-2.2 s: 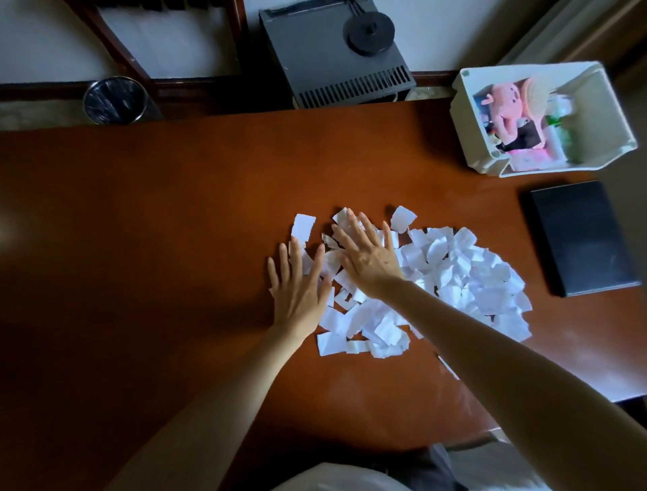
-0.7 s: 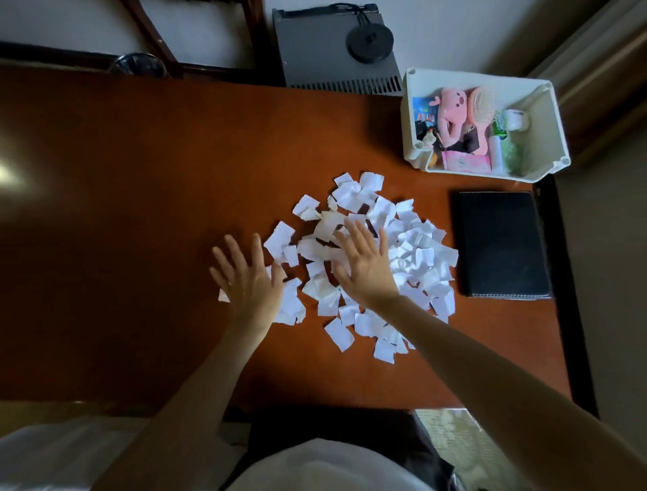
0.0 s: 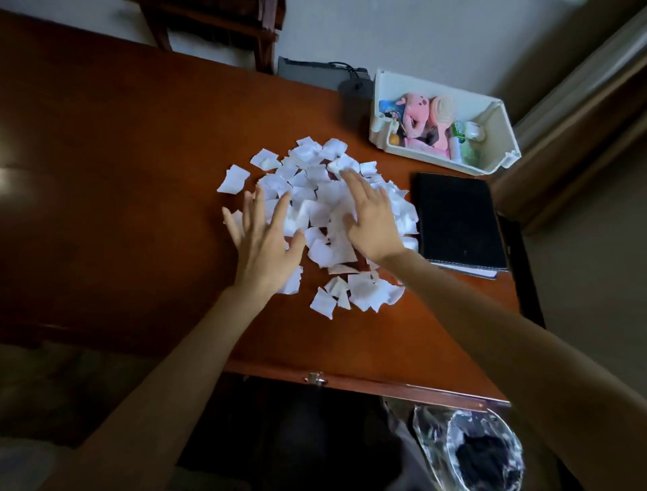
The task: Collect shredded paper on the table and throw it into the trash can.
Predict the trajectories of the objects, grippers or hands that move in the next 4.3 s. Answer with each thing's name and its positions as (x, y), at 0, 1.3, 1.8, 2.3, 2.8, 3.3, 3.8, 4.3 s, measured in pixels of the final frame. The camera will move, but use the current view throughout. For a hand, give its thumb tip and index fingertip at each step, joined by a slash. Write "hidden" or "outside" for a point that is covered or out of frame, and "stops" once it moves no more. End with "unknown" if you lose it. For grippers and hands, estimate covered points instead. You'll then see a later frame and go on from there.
handful of white paper scraps: hidden hidden (337, 227) (353, 227) (334, 233) (364, 216) (518, 297) (539, 404)
handful of white paper scraps: hidden hidden (393, 271) (420, 285) (388, 273) (434, 247) (588, 339) (604, 448)
left hand: (296, 227)/(285, 192) (351, 276)/(345, 249) (342, 256)/(333, 254) (353, 257)/(347, 243) (331, 264)/(333, 273) (368, 250)/(362, 238) (539, 340)/(551, 362) (567, 433)/(579, 446)
right hand: (351, 216)/(344, 170) (375, 284)/(375, 265) (413, 285)/(406, 259) (437, 286)/(430, 276) (390, 282)/(393, 261) (432, 247)/(432, 257) (579, 337)/(589, 364) (599, 449)/(606, 468)

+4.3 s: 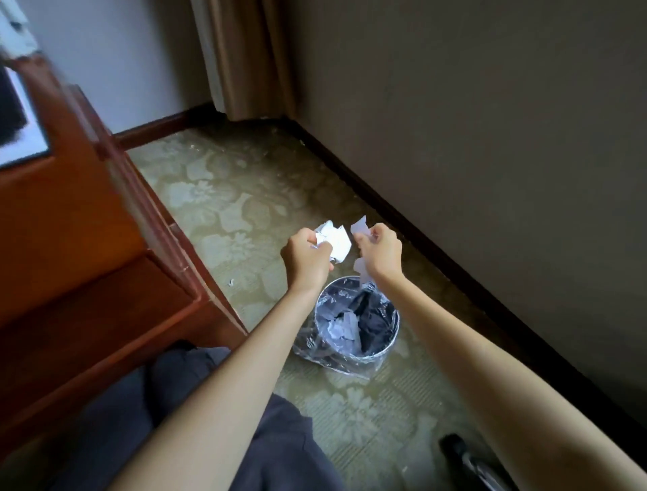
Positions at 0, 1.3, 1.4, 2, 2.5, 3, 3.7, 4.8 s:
handful of white paper scraps: (333, 241) (347, 319) (345, 329) (345, 329) hidden hidden hidden hidden
handful of white paper scraps: (361, 230) (356, 311) hidden hidden hidden hidden hidden hidden
left hand: (318, 246)/(322, 249) (340, 310)/(341, 290) (336, 305)/(337, 288) (274, 204)/(288, 192) outside outside outside outside
right hand: (362, 234)/(370, 245) (364, 318)/(359, 306) (365, 318)/(361, 305) (332, 222)/(331, 215) outside outside outside outside

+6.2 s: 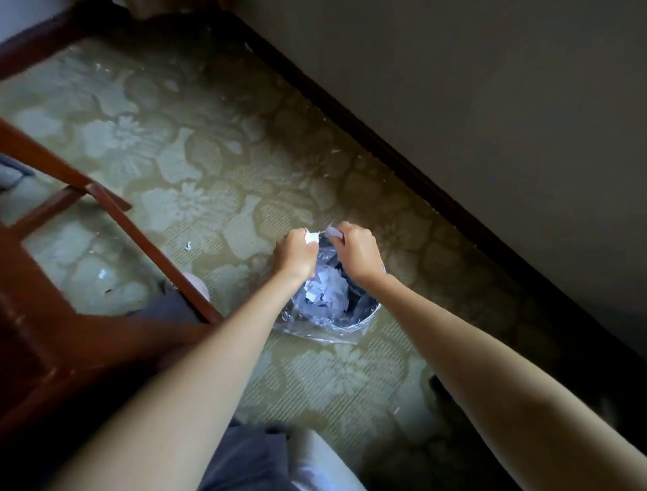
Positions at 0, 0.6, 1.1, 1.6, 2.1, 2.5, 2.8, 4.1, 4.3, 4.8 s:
handful of white paper scraps: (311, 238) (323, 273) (323, 287) hidden hidden hidden hidden hidden hidden hidden
handful of white paper scraps: (333, 234) (333, 262) hidden hidden hidden hidden hidden hidden hidden hidden
left hand: (307, 241)/(311, 244) (318, 271)/(314, 253) (290, 260)/(293, 243) outside unknown
right hand: (338, 233)/(346, 246) (344, 262)/(337, 261) (343, 260)/(333, 249) (29, 127)/(23, 89) unknown

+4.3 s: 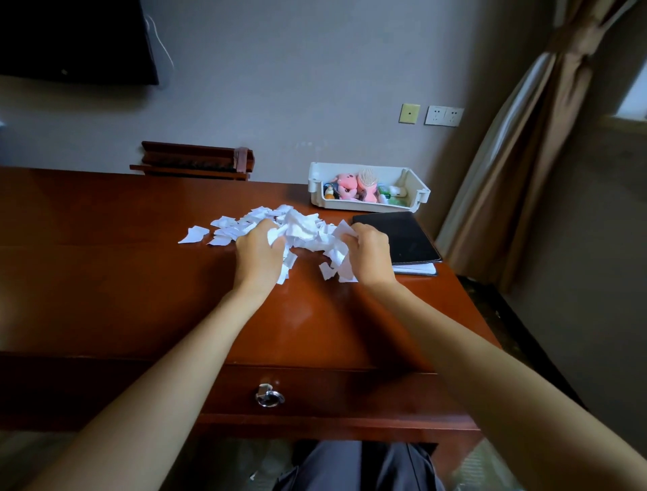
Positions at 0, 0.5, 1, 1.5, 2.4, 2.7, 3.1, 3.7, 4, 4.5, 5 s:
handful of white paper scraps: (288, 233) (417, 261) (622, 397) outside outside outside outside hidden hidden hidden hidden
handful of white paper scraps: (344, 246) (469, 276) outside outside outside hidden hidden hidden hidden hidden hidden
handful of white paper scraps: hidden hidden hidden hidden hidden hidden hidden hidden hidden (282, 261) (284, 275)
left hand: (275, 232)/(275, 225) (410, 266)/(406, 267) (643, 407)/(632, 419) outside outside outside (571, 463)/(569, 457) (411, 281)/(412, 269) (281, 282)/(275, 255) (290, 262)/(287, 251) (301, 281)/(282, 247)
right hand: (353, 235)/(350, 246) (481, 265)/(472, 277) outside outside outside outside outside (487, 316)/(470, 291) (337, 296)/(334, 262) (311, 273)/(319, 268) (306, 280)/(319, 258)

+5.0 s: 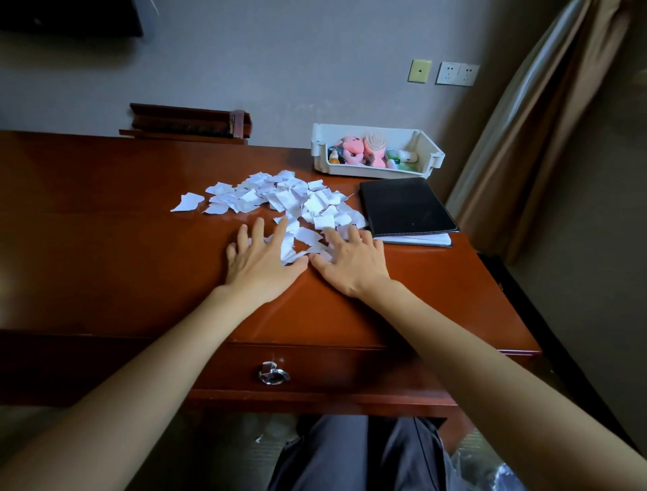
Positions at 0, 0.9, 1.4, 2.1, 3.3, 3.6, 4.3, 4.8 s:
handful of white paper scraps: (286, 246) (283, 222) (341, 223) (592, 382) outside outside outside hidden
handful of white paper scraps: (323, 245) (340, 233) (400, 238) outside outside hidden hidden hidden
left hand: (305, 253)/(284, 216) (272, 207)/(268, 206) (334, 214)/(335, 225) outside outside/(539, 484) (539, 486)/(544, 472) (593, 340)/(594, 330) (346, 251)/(349, 233)
right hand: (311, 251)/(324, 228) (337, 215)/(341, 221) (402, 210)/(405, 223) outside outside outside outside/(643, 386) (416, 282)/(402, 256)

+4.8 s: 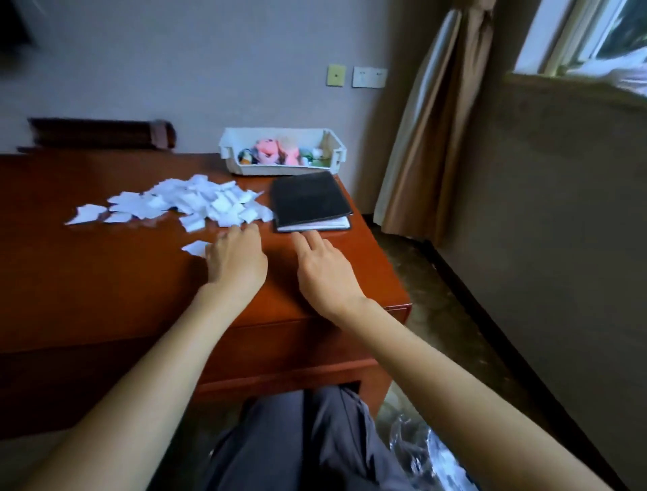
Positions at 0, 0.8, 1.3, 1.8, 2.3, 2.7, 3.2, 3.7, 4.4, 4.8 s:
handful of white paper scraps: hidden (204, 235) (191, 236) (199, 240) (220, 199) (398, 233) (510, 359) (477, 436) (464, 458) (452, 467)
handful of white paper scraps: hidden (233, 224) (218, 231) (220, 227) (275, 190) (439, 231) (548, 363) (511, 425) (483, 458) hidden
left hand: (242, 241)/(248, 225) (191, 234)/(192, 220) (198, 235)/(190, 216) (189, 229)/(184, 215) (209, 175)/(204, 175) (401, 215)/(390, 227) (522, 345)/(511, 348) (491, 407)/(481, 408) (459, 436)/(473, 436) (463, 393)/(465, 391)
right hand: (309, 261)/(296, 240) (229, 243)/(229, 238) (215, 235)/(218, 220) (227, 228)/(226, 223) (278, 193)/(279, 203) (436, 235)/(445, 250) (548, 370)/(550, 381) (516, 435)/(513, 440) (490, 477)/(490, 459) (510, 434)/(503, 422)

